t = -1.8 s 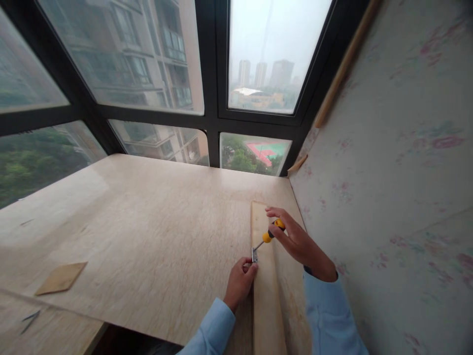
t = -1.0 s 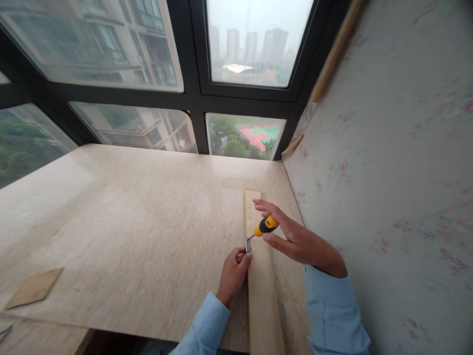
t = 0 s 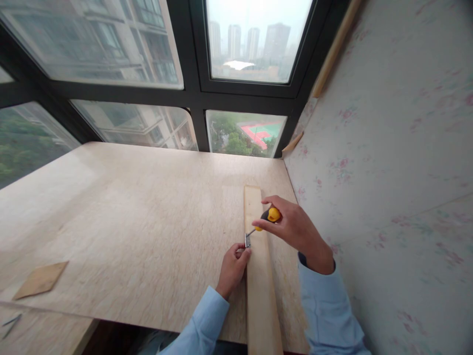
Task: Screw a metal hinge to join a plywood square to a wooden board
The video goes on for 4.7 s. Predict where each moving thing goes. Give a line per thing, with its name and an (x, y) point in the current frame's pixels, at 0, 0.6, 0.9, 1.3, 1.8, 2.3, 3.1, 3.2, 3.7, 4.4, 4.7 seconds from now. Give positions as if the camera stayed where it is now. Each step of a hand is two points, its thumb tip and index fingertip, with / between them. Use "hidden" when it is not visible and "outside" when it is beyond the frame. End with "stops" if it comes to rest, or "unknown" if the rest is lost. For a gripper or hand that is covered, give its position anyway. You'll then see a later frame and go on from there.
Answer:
yellow and black screwdriver: (264, 221) (264, 223) (266, 219) (265, 222) (263, 223) (274, 218) (271, 229) stops
right hand: (256, 220)/(262, 204) (271, 228)/(259, 206) (259, 215)/(268, 205) (271, 226)/(260, 203) (264, 228)/(258, 201) (278, 220)/(274, 199) (277, 232)/(268, 220) stops

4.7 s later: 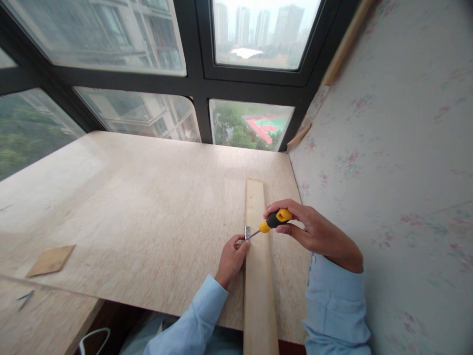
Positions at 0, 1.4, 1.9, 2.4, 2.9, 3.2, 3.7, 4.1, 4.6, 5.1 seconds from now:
yellow and black screwdriver: (270, 223) (268, 229) (266, 223) (265, 225) (266, 224) (269, 215) (263, 222) (267, 220) (258, 224) (263, 222)
right hand: (276, 227)/(268, 214) (274, 234)/(264, 223) (268, 228)/(268, 210) (263, 231)/(257, 208) (277, 228)/(265, 214) (263, 206)/(276, 202) (277, 228)/(262, 213) (269, 210)/(271, 203) (273, 230)/(256, 207) (260, 217)/(269, 213)

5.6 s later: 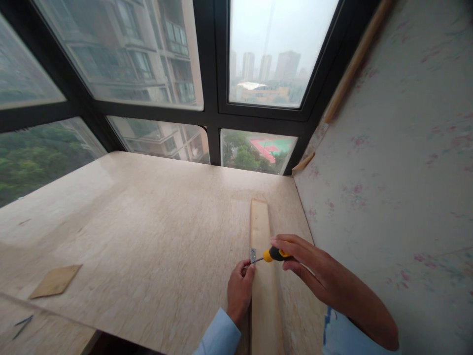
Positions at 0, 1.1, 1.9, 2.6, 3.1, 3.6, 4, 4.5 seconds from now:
right hand: (289, 261)/(271, 243) (278, 250)/(285, 242) (274, 251)/(279, 241) (267, 253)/(277, 241) (281, 259)/(271, 240) (284, 268)/(265, 241) (266, 247)/(278, 235) (290, 258)/(277, 244)

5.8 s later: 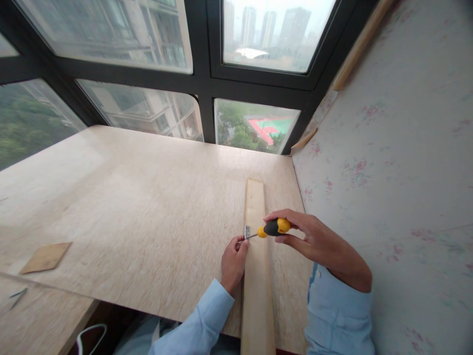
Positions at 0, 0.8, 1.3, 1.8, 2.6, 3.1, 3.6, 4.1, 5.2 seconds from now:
right hand: (273, 239)/(268, 222) (256, 230)/(268, 218) (260, 230)/(267, 218) (273, 233)/(259, 207) (273, 241)/(260, 222) (265, 241)/(260, 212) (260, 226)/(276, 215) (266, 234)/(270, 220) (267, 231)/(265, 207)

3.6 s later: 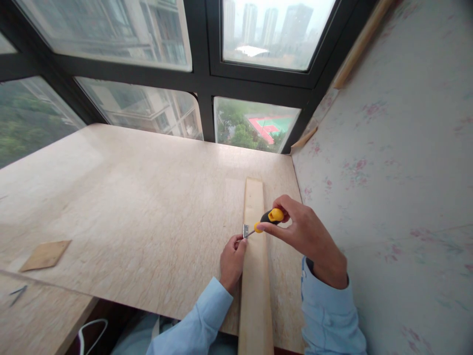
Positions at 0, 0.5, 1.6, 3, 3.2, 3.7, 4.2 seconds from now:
yellow and black screwdriver: (264, 222) (265, 226) (265, 224) (266, 213) (265, 213) (263, 213) (264, 209)
right hand: (258, 225)/(274, 214) (264, 233)/(268, 219) (264, 230)/(263, 206) (265, 214)/(271, 203) (265, 213)/(270, 203) (265, 217)/(264, 198) (271, 208)/(267, 190)

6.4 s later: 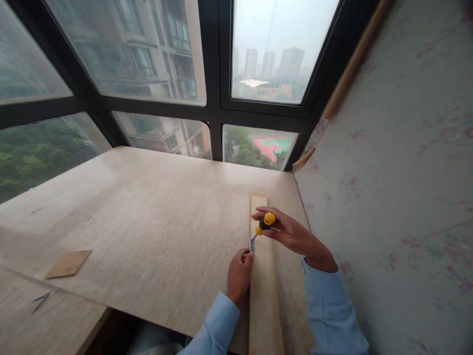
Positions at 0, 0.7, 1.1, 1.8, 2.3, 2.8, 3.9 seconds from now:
right hand: (264, 233)/(258, 211) (264, 229)/(264, 214) (262, 229)/(256, 206) (268, 228)/(262, 200) (261, 226)/(265, 199) (261, 223)/(274, 215) (269, 228)/(263, 205)

